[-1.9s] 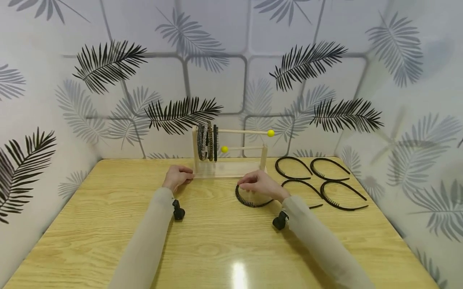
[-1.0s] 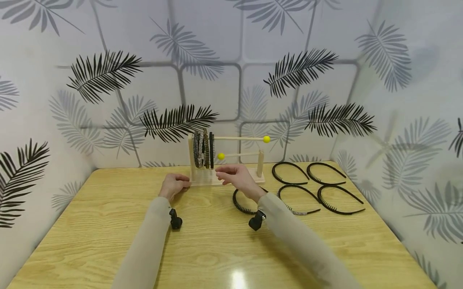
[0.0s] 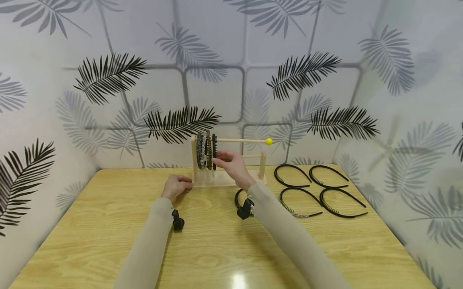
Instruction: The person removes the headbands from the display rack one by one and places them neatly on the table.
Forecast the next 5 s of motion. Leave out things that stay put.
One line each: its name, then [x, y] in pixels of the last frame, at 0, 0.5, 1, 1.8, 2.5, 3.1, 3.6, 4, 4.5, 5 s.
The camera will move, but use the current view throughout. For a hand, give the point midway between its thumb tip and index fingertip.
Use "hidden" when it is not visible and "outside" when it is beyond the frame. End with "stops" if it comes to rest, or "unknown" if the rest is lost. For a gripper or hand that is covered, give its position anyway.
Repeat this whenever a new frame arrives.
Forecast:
black toothed headband: [214, 151] [217, 151] [224, 151] [240, 151] [255, 147] [265, 145] [269, 147] [274, 146] [275, 151] [274, 156]
right hand: [216, 155] [219, 154] [225, 151] [240, 150] [254, 148] [265, 146] [268, 146] [270, 148] [269, 153] [266, 159]

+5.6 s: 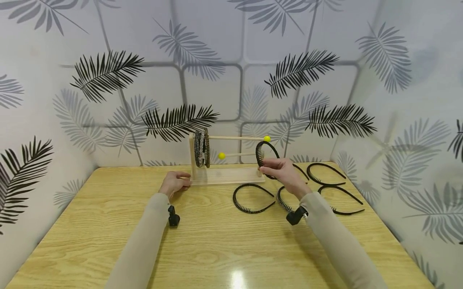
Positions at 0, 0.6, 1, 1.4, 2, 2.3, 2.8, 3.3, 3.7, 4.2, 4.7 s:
black toothed headband: [268, 159] [250, 173] [237, 183] [226, 189] [209, 200] stops
right hand: [259, 163] [243, 178] [232, 188] [223, 196] [208, 209] [206, 212] [205, 210] [203, 209] [203, 209] [206, 200] [209, 184]

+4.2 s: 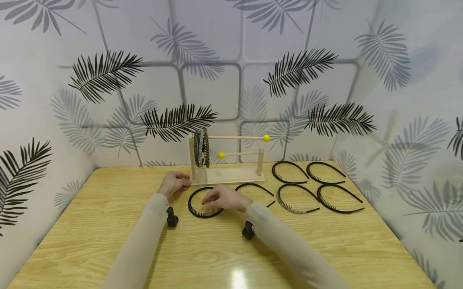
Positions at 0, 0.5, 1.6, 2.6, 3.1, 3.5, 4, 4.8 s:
brown toothed headband: [207, 148] [207, 148] [207, 148] [207, 149] [213, 149] [215, 151] [220, 151] [226, 152]
right hand: [206, 200] [209, 184] [216, 159] [212, 153] [217, 148] [221, 148] [224, 149] [234, 144]

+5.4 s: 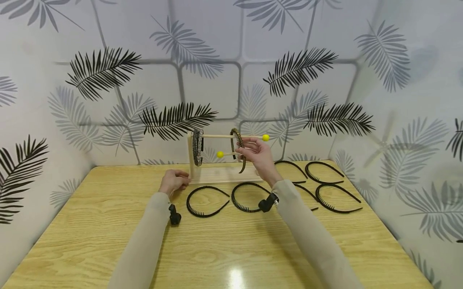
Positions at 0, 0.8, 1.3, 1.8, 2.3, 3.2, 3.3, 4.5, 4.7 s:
brown toothed headband: [239, 149] [238, 153] [247, 151] [256, 146] [268, 144] [289, 151] [290, 153] [271, 185] [268, 190]
right hand: [241, 145] [247, 149] [251, 148] [259, 145] [266, 144] [277, 155] [277, 157] [260, 193] [257, 198]

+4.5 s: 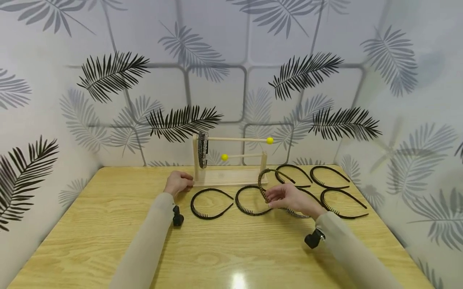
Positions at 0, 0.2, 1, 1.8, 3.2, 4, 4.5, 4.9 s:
brown toothed headband: [275, 188] [272, 193] [264, 208] [269, 231] stops
right hand: [264, 196] [261, 201] [255, 222] [265, 245] [267, 246] [267, 242] [262, 229] [251, 215]

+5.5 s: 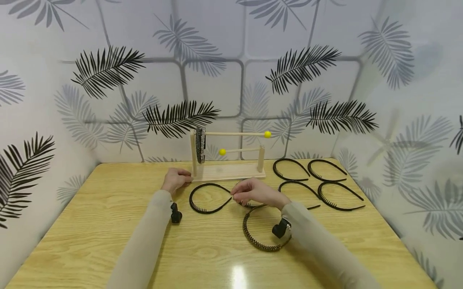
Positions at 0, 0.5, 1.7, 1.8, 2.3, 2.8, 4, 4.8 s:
black and silver patterned headband: [203, 144] [203, 144] [203, 144] [203, 144] [203, 145] [209, 144] [232, 144] [246, 144]
right hand: [234, 191] [226, 181] [210, 156] [208, 154] [206, 154] [213, 150] [234, 144] [248, 144]

